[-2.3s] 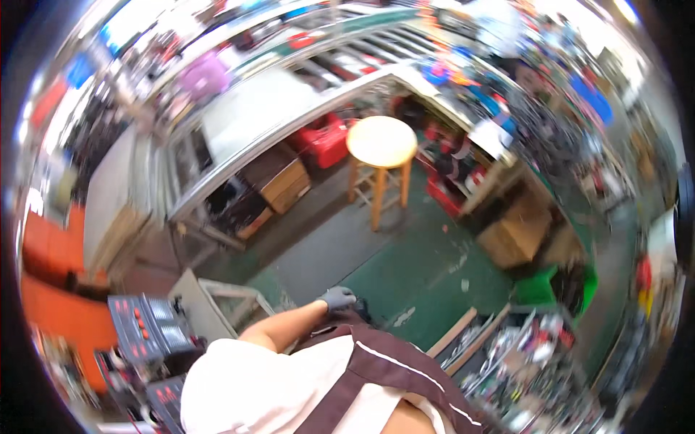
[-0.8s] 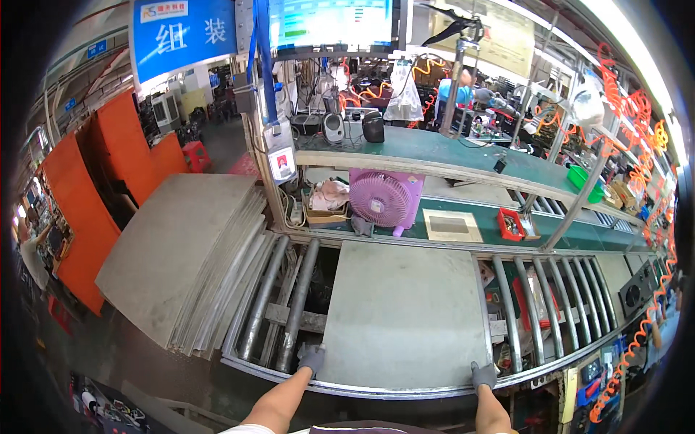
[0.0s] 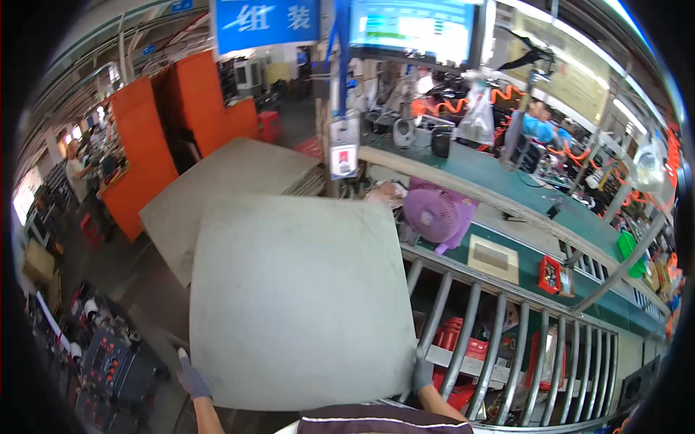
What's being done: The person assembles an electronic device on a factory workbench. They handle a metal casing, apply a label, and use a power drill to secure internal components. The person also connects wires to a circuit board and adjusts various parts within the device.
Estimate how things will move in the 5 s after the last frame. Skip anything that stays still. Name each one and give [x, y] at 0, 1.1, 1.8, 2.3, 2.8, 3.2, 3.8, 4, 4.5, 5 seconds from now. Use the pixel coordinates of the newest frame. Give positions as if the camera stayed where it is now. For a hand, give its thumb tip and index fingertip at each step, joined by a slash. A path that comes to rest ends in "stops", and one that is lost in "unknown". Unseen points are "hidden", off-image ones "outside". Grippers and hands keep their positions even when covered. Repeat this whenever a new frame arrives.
grey pallet board: [299, 298] [238, 203] stops
white barcode label strip: hidden hidden [599, 183] [602, 185] [596, 184] [583, 229] [565, 264] [557, 261] [538, 235] [535, 234]
curled white backing paper: hidden hidden hidden hidden hidden [580, 254] [556, 282] [546, 278] [526, 242] [522, 243]
left hand: [180, 351]/[190, 353] [227, 246]/[209, 232] [433, 293]/[432, 283] [591, 193]/[578, 170] [592, 195]/[594, 198] [582, 235]/[580, 236] [559, 261]/[558, 258] [548, 264]/[547, 265] [527, 230]/[525, 232] [523, 229]/[519, 229]
right hand: [418, 350]/[413, 360] [440, 394]/[431, 389] [594, 264]/[594, 255] [607, 169]/[603, 164] [594, 153]/[593, 144] [598, 179]/[597, 174] [563, 262]/[559, 259] [557, 257]/[555, 256] [532, 234]/[532, 238] [533, 235]/[534, 235]

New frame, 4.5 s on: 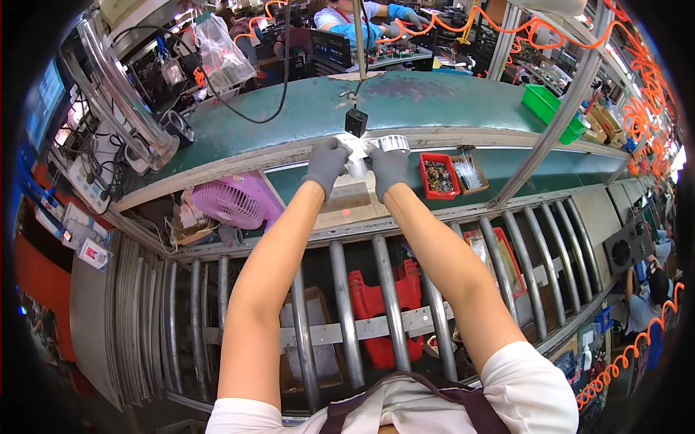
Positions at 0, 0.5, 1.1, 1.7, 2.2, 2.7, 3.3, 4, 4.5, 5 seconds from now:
white barcode label strip: [375, 146] [371, 145] [370, 150] [372, 145] [374, 153] [406, 247] [412, 317] [393, 343] [442, 319] [403, 305]
curled white backing paper: [357, 166] [358, 166] [356, 173] [359, 168] [358, 177] [388, 281] [374, 357] [355, 361] [257, 391] [272, 373]
left hand: [349, 151]/[349, 154] [348, 147]/[345, 149] [349, 150]/[347, 153] [353, 149]/[348, 152] [351, 163]/[348, 158] [386, 251]/[382, 245] [373, 347]/[377, 336] [338, 345]/[346, 342] [251, 384]/[255, 382] [279, 379]/[275, 377]
right hand: [366, 148]/[371, 152] [370, 147]/[374, 145] [366, 148]/[373, 149] [372, 146]/[373, 145] [370, 150]/[373, 150] [396, 249]/[398, 245] [403, 319]/[396, 290] [342, 378]/[345, 343] [415, 331]/[420, 283] [390, 323]/[398, 290]

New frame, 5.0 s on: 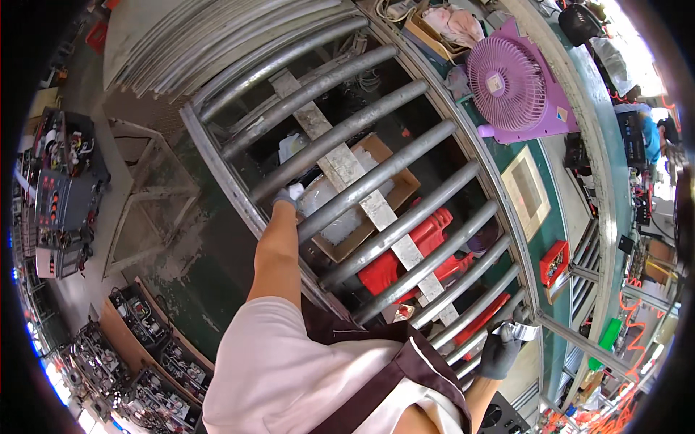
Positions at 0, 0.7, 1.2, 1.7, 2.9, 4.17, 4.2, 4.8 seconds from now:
white barcode label strip: [523, 331] [495, 339] [494, 377] [495, 409] [623, 336] hidden hidden hidden
left hand: [294, 203]/[290, 196] [308, 172]/[310, 175] [462, 333]/[457, 333] [480, 391]/[477, 388] [634, 319]/[631, 321] unknown
right hand: [505, 329]/[518, 310] [467, 327]/[475, 308] [473, 361]/[487, 346] [509, 400]/[510, 385] [632, 326]/[626, 312] unknown

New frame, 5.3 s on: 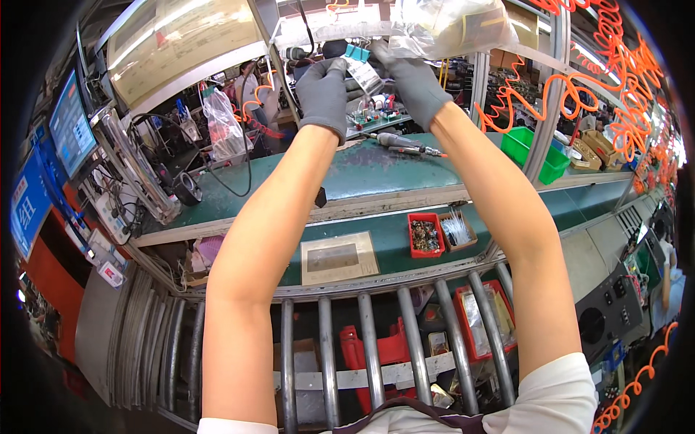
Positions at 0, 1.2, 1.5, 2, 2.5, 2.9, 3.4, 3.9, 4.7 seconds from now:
white barcode label strip: [365, 76] [381, 96] [382, 92] [395, 93] [395, 93] [395, 93] [395, 93] hidden hidden
open metal electronic device with circuit board: [611, 306] [611, 306] [611, 306] [611, 306] [611, 306] [601, 332] [520, 373] [453, 375] [500, 399]
grey pallet board: [584, 271] [584, 271] [584, 271] [584, 271] [600, 313] [565, 330] [468, 342] [402, 355] [393, 325]
left hand: [342, 57]/[344, 58] [386, 128]/[387, 135] [378, 119]/[380, 127] [309, 163]/[314, 165] [391, 321]/[391, 320] [437, 354]/[436, 352] [444, 329]/[455, 328] [327, 377]/[354, 382] outside
right hand: [377, 49]/[373, 62] [404, 141]/[399, 129] [405, 144]/[402, 132] [576, 232]/[591, 221] [623, 291]/[646, 278] [595, 327]/[624, 306] [592, 374]/[606, 371] [571, 304]/[593, 291] outside/[575, 418]

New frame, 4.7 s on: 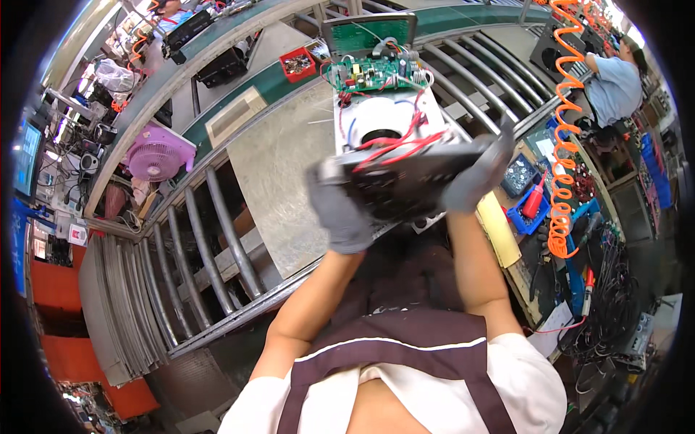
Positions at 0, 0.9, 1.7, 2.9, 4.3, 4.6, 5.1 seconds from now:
open metal electronic device with circuit board: [386, 125] [404, 121] stops
small barcode sticker: hidden [449, 156] [439, 141] hidden hidden hidden hidden
silver rectangular label: hidden hidden hidden hidden [575, 217] [586, 209] [594, 224]
left hand: [326, 159]/[333, 161] [394, 104]/[398, 76] [438, 142]/[444, 118] [567, 224]/[571, 220] [566, 204]/[564, 208] [567, 193]/[565, 196] [564, 210]/[567, 202]
right hand: [496, 142]/[505, 121] [467, 161]/[463, 148] [454, 141]/[472, 134] [559, 216]/[572, 211] [574, 224]/[576, 216] [581, 218]/[584, 214] [595, 232]/[604, 223]

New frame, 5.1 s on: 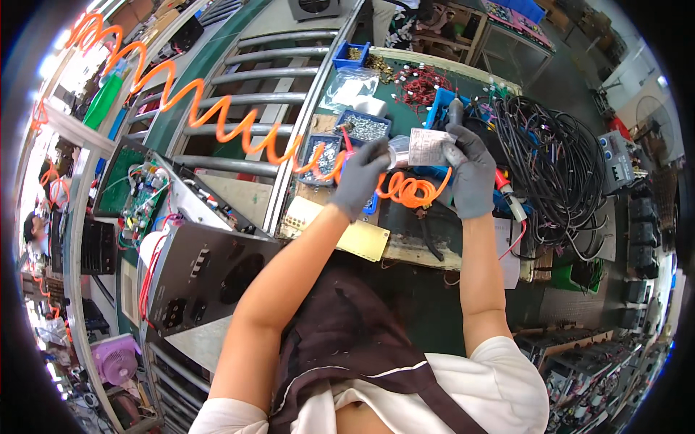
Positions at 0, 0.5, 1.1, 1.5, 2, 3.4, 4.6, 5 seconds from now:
silver label backing strip: [397, 152] [269, 305] [257, 303] [259, 302] [255, 304] [399, 150] [342, 242] [353, 245]
silver rectangular label: [430, 148] [255, 289] [225, 271] [225, 267] [217, 271] stops
left hand: [387, 159]/[389, 144] [270, 309]/[271, 292] [248, 311]/[250, 299] [248, 310]/[250, 299] [248, 313]/[251, 302] [310, 312]/[314, 302] [316, 281]/[315, 281] [325, 302]/[323, 301]
right hand: [447, 148]/[452, 126] [268, 273]/[258, 227] [233, 254]/[235, 233] [235, 249]/[236, 230] [233, 265]/[229, 241] [398, 138]/[416, 126] [369, 247]/[358, 238] [364, 240]/[362, 230]

